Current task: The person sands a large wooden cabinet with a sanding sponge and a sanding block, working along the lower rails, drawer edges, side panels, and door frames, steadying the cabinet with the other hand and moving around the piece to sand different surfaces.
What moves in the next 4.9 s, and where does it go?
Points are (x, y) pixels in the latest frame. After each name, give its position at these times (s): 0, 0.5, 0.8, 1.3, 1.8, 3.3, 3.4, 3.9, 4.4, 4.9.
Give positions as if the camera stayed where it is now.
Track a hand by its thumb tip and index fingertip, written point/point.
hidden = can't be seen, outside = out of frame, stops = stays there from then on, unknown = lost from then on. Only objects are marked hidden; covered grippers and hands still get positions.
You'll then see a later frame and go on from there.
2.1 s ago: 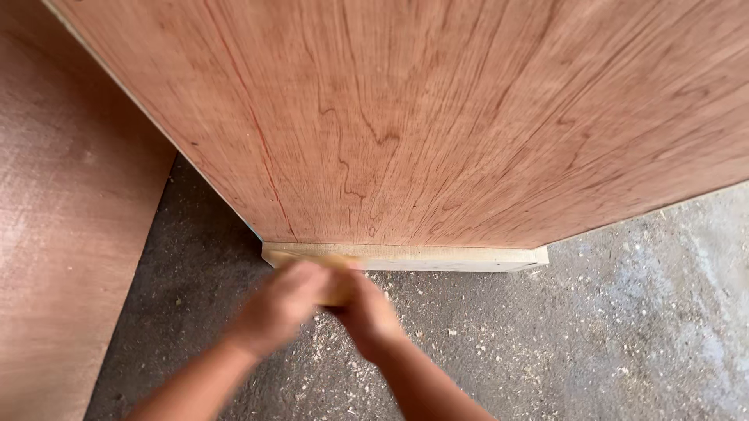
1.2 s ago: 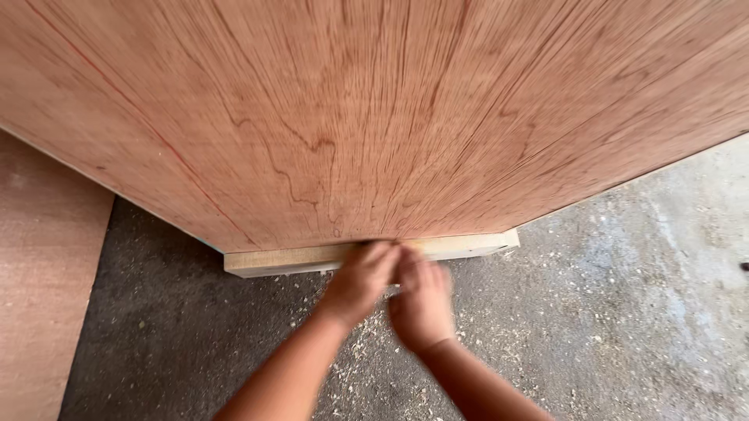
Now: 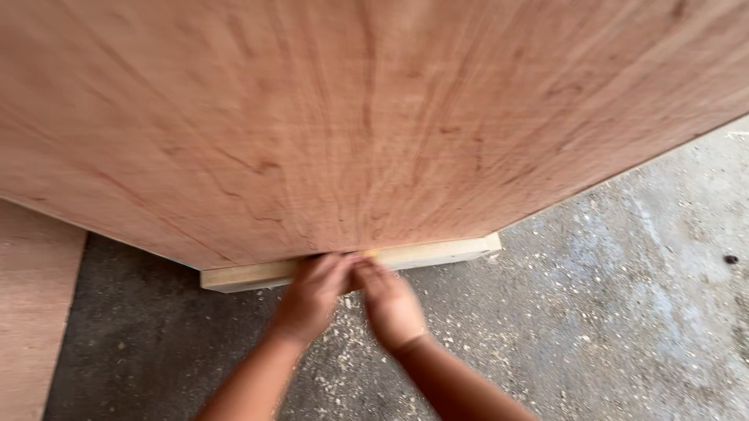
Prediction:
yellow sanding block: (351, 269) (315, 279) (462, 257) (236, 281) (410, 266) (465, 257) (408, 270) (303, 282) (469, 258) (228, 292)
left hand: (342, 277)/(355, 255) (306, 281)/(318, 261) (460, 262)/(461, 246) (238, 291)/(244, 270) (406, 266)/(413, 252) (461, 258)/(471, 250) (399, 262)/(422, 260) (293, 287)/(305, 268) (465, 267)/(470, 257) (232, 295)/(236, 277)
right hand: (368, 283)/(359, 261) (335, 290)/(321, 268) (472, 267)/(465, 245) (261, 301)/(251, 269) (428, 271)/(422, 262) (478, 275)/(469, 256) (426, 281)/(418, 272) (319, 298)/(310, 269) (482, 272)/(473, 254) (253, 310)/(247, 276)

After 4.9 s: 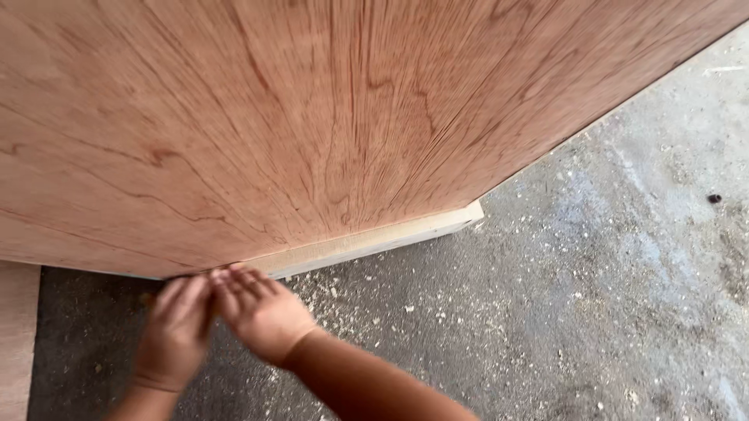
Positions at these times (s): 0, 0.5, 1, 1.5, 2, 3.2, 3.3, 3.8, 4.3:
yellow sanding block: (205, 296) (446, 233) (213, 296) (406, 245) (281, 276) (286, 266) (350, 251) (325, 256) (269, 268)
left hand: (211, 299)/(212, 280) (447, 243)/(460, 215) (200, 311)/(237, 281) (387, 262)/(409, 238) (243, 294)/(281, 270) (250, 297)/(288, 259) (305, 279)/(338, 247) (275, 283)/(311, 245) (213, 311)/(260, 266)
right hand: (235, 311)/(224, 277) (477, 249)/(468, 222) (252, 295)/(246, 303) (426, 243)/(424, 248) (301, 274)/(292, 283) (312, 266)/(309, 265) (371, 246)/(362, 247) (351, 255)/(344, 258) (304, 268)/(298, 273)

